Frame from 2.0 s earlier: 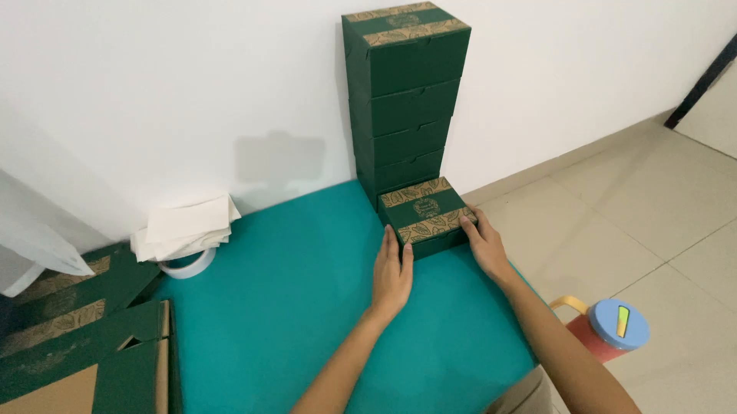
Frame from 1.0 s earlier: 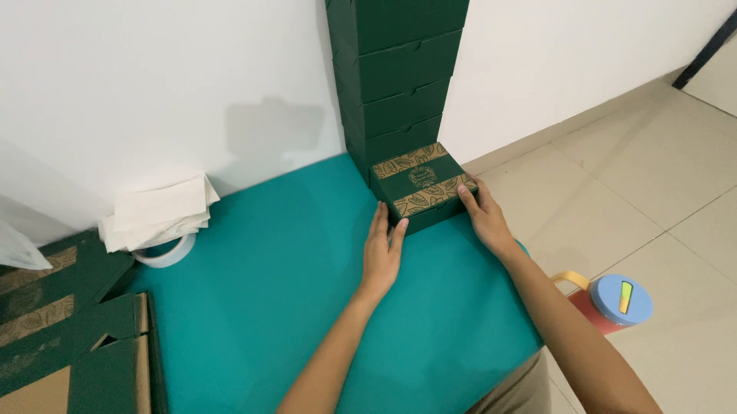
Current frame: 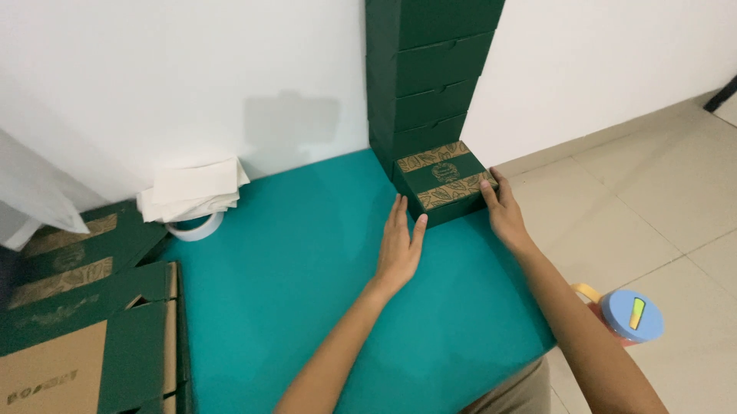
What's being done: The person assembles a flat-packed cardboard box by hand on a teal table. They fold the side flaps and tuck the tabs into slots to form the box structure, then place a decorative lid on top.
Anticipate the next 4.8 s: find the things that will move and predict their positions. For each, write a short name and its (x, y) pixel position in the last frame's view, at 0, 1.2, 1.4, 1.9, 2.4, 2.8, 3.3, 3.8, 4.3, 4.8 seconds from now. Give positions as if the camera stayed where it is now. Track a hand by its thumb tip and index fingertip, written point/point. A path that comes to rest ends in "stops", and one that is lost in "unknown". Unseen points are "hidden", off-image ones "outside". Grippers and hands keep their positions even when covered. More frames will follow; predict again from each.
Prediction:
green and brown cardboard box blank: (81, 310) (81, 310) (81, 310) (81, 310) (81, 310) (69, 311) (65, 322) (146, 264) (328, 309) (325, 321)
left hand: (424, 214)/(404, 197) outside outside outside outside outside outside outside outside outside
right hand: (480, 176)/(490, 169) (362, 368)/(355, 316) (360, 369)/(357, 317) (356, 374)/(350, 322) (357, 374)/(350, 322) (356, 375)/(351, 322) (349, 382)/(341, 330) (347, 375)/(343, 317) (387, 321)/(383, 280) (391, 316)/(395, 277)

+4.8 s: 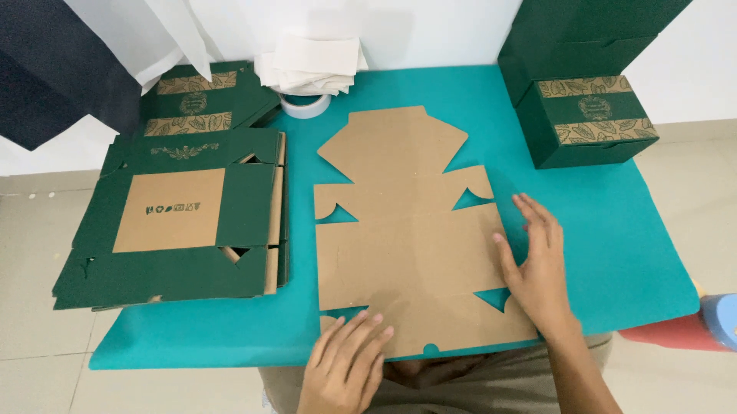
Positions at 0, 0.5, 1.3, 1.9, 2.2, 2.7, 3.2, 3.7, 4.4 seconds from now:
green and brown cardboard box blank: (405, 230) (406, 232) (408, 228) (402, 219) stops
left hand: (381, 353)/(390, 328) (422, 367)/(414, 288) (390, 340)/(402, 308) (383, 279)/(375, 276) (388, 281)/(380, 263) (413, 341)/(415, 290) (418, 338)/(412, 290) (427, 341)/(408, 292) (393, 311)/(379, 269)
right hand: (498, 237)/(514, 199) (455, 292)/(446, 272) (461, 338)/(435, 307) (449, 271)/(441, 248) (443, 276)/(449, 254) (439, 334)/(422, 292) (436, 323)/(422, 292) (440, 322)/(431, 291) (456, 300)/(459, 293)

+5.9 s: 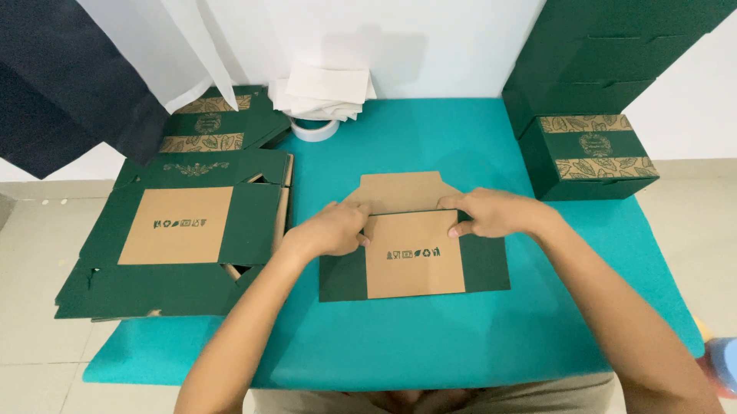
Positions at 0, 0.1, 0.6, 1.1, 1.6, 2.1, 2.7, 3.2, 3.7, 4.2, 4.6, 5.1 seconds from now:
green and brown cardboard box blank: (411, 236) (411, 235) (406, 236) (406, 237) (407, 237) (407, 238) (405, 238) (418, 261) (413, 264) stops
left hand: (363, 238)/(365, 225) (368, 245)/(370, 218) (395, 269)/(385, 226) (395, 272)/(387, 226) (400, 273)/(403, 219) (406, 260)/(398, 218) (433, 304)/(406, 239) (405, 268)/(398, 241) (432, 281)/(429, 225) stops
right hand: (451, 237)/(436, 210) (444, 238)/(432, 214) (432, 256)/(425, 219) (424, 263)/(425, 218) (416, 258)/(411, 220) (422, 263)/(417, 227) (438, 256)/(442, 221) (419, 327)/(448, 278) (421, 331)/(439, 288) (502, 245)/(484, 225) (480, 256)/(460, 235) (480, 258)/(463, 236)

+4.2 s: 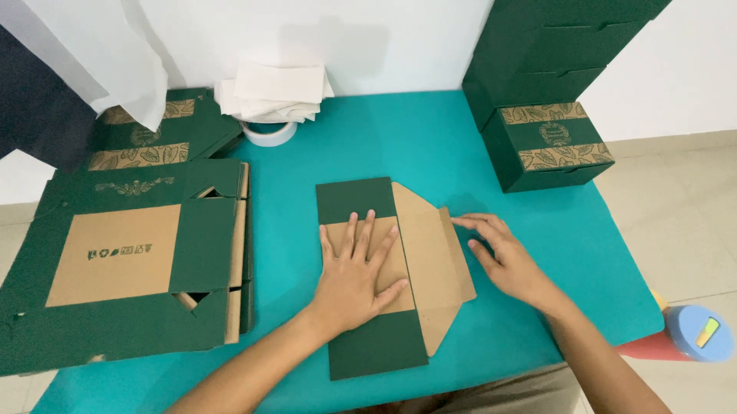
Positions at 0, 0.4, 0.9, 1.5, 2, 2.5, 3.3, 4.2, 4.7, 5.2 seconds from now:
left hand: (407, 285)/(397, 229) (407, 284)/(398, 229) (408, 285)/(399, 229) (408, 285)/(399, 230) (407, 285)/(398, 230) (408, 284)/(399, 230) (407, 285)/(397, 230) (407, 283)/(397, 229) (407, 284)/(397, 229) (389, 284)/(410, 273)
right hand: (474, 242)/(454, 223) (452, 255)/(431, 235) (452, 258)/(434, 236) (459, 267)/(449, 256) (444, 269)/(447, 260) (464, 275)/(454, 274) (451, 279)/(454, 277) (448, 295)/(449, 277) (447, 296)/(446, 286) (450, 297)/(450, 292)

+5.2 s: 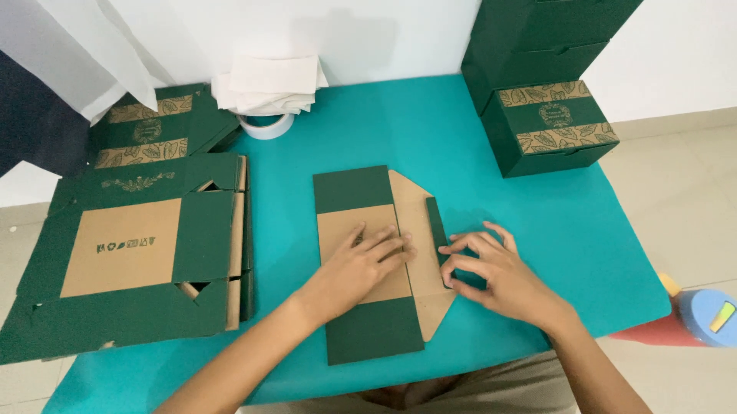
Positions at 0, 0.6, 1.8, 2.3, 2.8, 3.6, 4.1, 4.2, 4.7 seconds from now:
green and brown cardboard box blank: (379, 259) (379, 259) (357, 258) (368, 248) (371, 243) (370, 234) stops
left hand: (386, 272)/(407, 260) (395, 271)/(412, 263) (264, 272)/(279, 272) (292, 275)/(303, 255) (414, 307)/(405, 258) (413, 273)/(418, 242) (410, 273)/(427, 251) (411, 273)/(428, 253) (406, 269)/(426, 255)
right hand: (447, 284)/(447, 279) (448, 283)/(449, 277) (479, 256)/(482, 253) (485, 249)/(479, 228) (488, 272)/(466, 254) (469, 258)/(471, 244) (450, 301)/(455, 267) (448, 302)/(454, 268) (437, 300)/(441, 270)

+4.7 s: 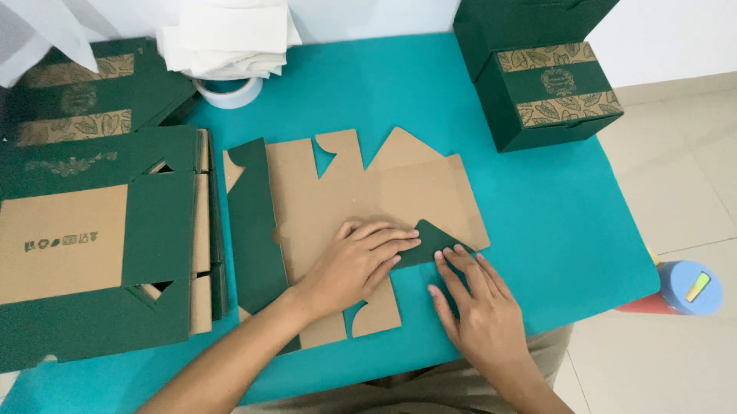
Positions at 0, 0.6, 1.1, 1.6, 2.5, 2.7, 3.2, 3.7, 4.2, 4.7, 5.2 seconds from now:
green and brown cardboard box blank: (352, 221) (352, 221) (354, 222) (353, 223) (354, 225) (355, 225) (362, 229) (378, 239) (379, 237) (372, 234) (368, 235)
left hand: (400, 259)/(421, 242) (394, 259)/(416, 244) (375, 354)/(382, 260) (363, 261)/(362, 236) (363, 283)/(371, 227) (359, 279)/(366, 226) (316, 321)/(286, 259) (353, 391)/(327, 285) (303, 339)/(315, 307) (322, 284)/(291, 255) (397, 335)/(364, 278)
right hand: (432, 291)/(436, 258) (421, 295)/(416, 261) (413, 304)/(398, 269) (409, 303)/(398, 268) (413, 304)/(383, 272) (399, 298)/(383, 273) (426, 284)/(417, 253) (466, 281)/(455, 254) (442, 318)/(432, 309) (392, 324)/(378, 287) (397, 326)/(374, 287)

